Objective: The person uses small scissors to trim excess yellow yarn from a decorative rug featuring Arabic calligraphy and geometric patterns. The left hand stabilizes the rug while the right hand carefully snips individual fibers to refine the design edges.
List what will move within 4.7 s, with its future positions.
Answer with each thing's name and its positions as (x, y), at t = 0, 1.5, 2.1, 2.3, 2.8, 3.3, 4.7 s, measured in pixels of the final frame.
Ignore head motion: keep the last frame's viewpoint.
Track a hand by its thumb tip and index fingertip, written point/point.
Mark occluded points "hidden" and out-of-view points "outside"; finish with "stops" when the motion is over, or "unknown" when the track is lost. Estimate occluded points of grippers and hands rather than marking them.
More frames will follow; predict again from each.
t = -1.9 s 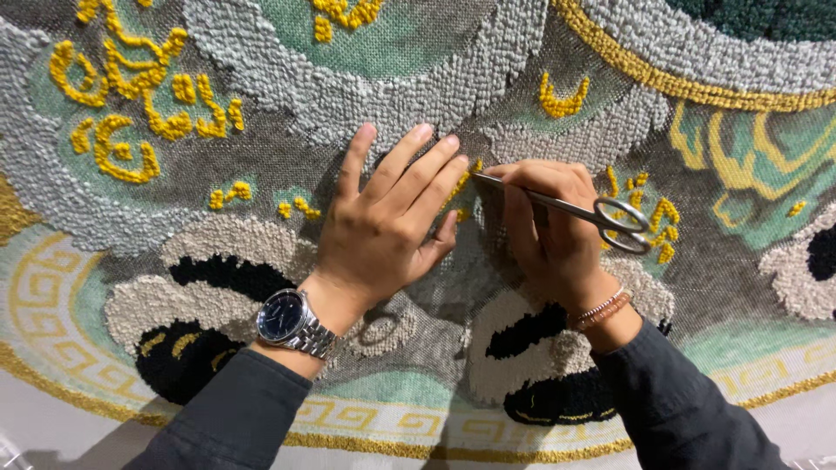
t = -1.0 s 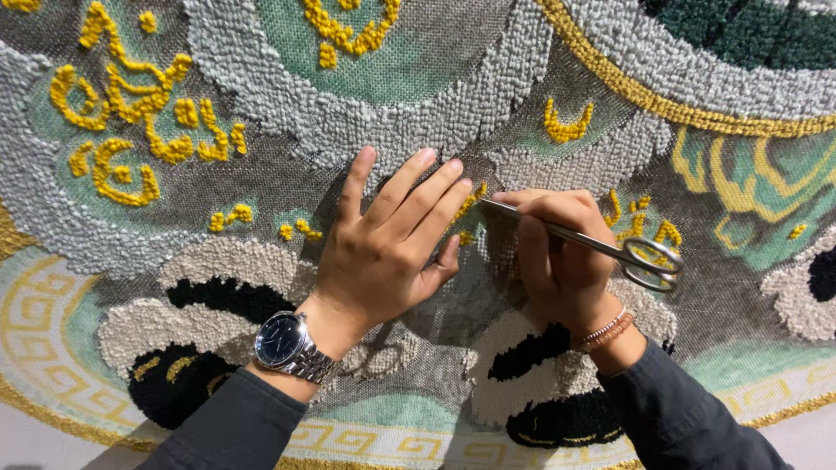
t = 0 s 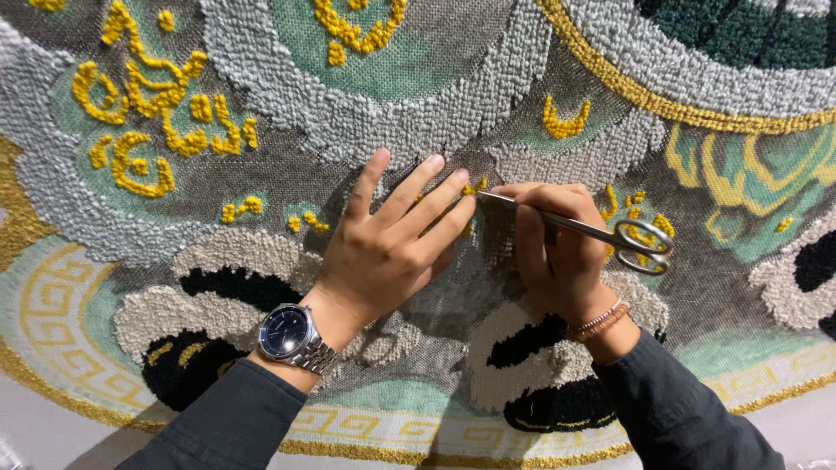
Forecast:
small silver scissors: (588, 230) (578, 230) (582, 233) (567, 230) (574, 231) (591, 234) (593, 233)

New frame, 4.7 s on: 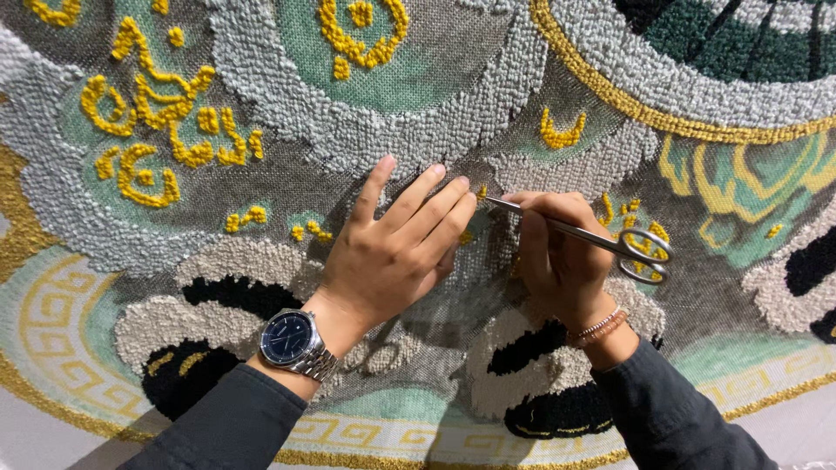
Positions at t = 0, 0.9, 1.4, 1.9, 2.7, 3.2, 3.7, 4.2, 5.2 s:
small silver scissors: (590, 238) (568, 231) (589, 235) (577, 230) (590, 230) (588, 225) (589, 228) (580, 224) (583, 223)
right hand: (532, 213)/(529, 201) (509, 208)/(512, 201) (529, 213)/(527, 199) (518, 208)/(520, 200) (528, 209)/(528, 196) (529, 206)/(527, 193) (527, 205)/(527, 193) (523, 205)/(527, 191) (522, 205)/(521, 191)

